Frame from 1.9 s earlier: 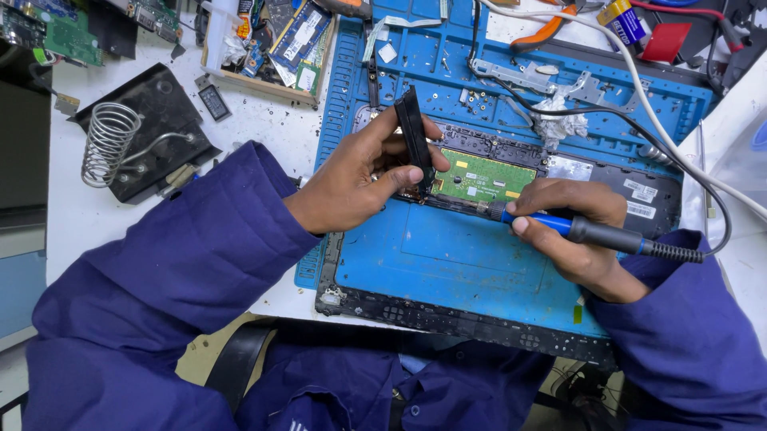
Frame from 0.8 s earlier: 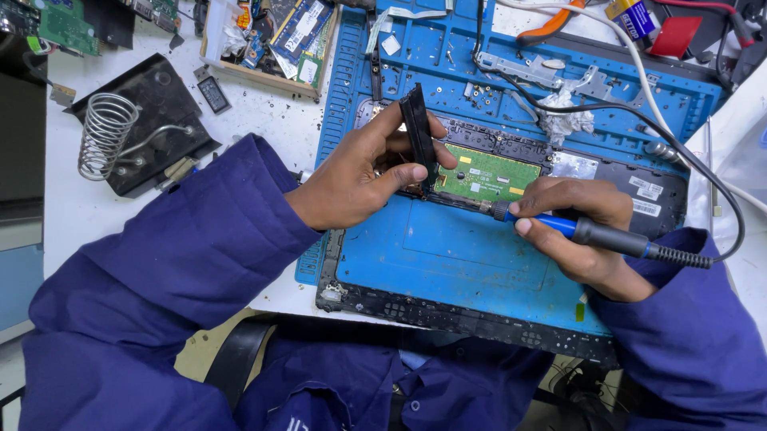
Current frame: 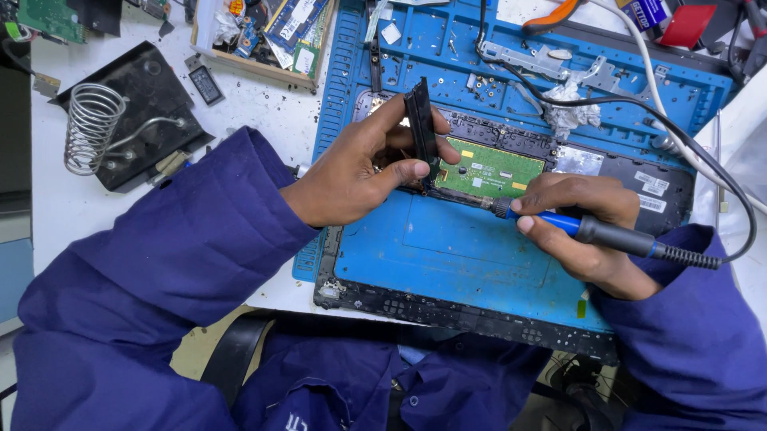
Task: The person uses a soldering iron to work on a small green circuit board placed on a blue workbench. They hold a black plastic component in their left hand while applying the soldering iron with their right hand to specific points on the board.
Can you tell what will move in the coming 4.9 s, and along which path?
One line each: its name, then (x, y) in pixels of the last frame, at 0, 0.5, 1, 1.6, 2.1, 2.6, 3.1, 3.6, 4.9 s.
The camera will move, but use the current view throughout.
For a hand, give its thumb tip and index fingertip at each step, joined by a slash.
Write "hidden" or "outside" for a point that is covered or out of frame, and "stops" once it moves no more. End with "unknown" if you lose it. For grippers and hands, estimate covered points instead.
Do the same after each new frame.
blue and grey soldering iron: (581, 227) (580, 229) (578, 229) (577, 230) (577, 229) (579, 225) (577, 228) (570, 238) (566, 240)

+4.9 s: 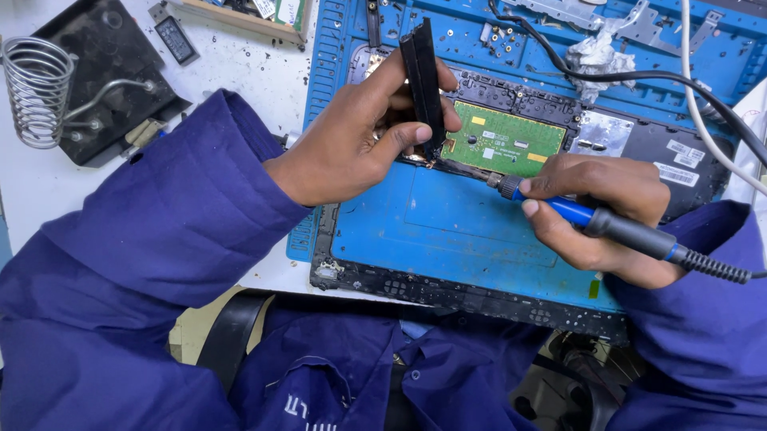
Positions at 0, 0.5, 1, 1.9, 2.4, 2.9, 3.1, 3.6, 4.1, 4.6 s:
blue and grey soldering iron: (591, 219) (605, 208) (607, 203) (605, 202) (607, 200) (600, 202) (610, 204) (599, 211) stops
right hand: (523, 199)/(530, 196) (535, 191)/(544, 187) (538, 183)/(545, 177) (538, 183)/(545, 178) (537, 179)/(546, 176) (533, 179)/(542, 175) (538, 183)/(550, 181) (532, 189)/(543, 188) stops

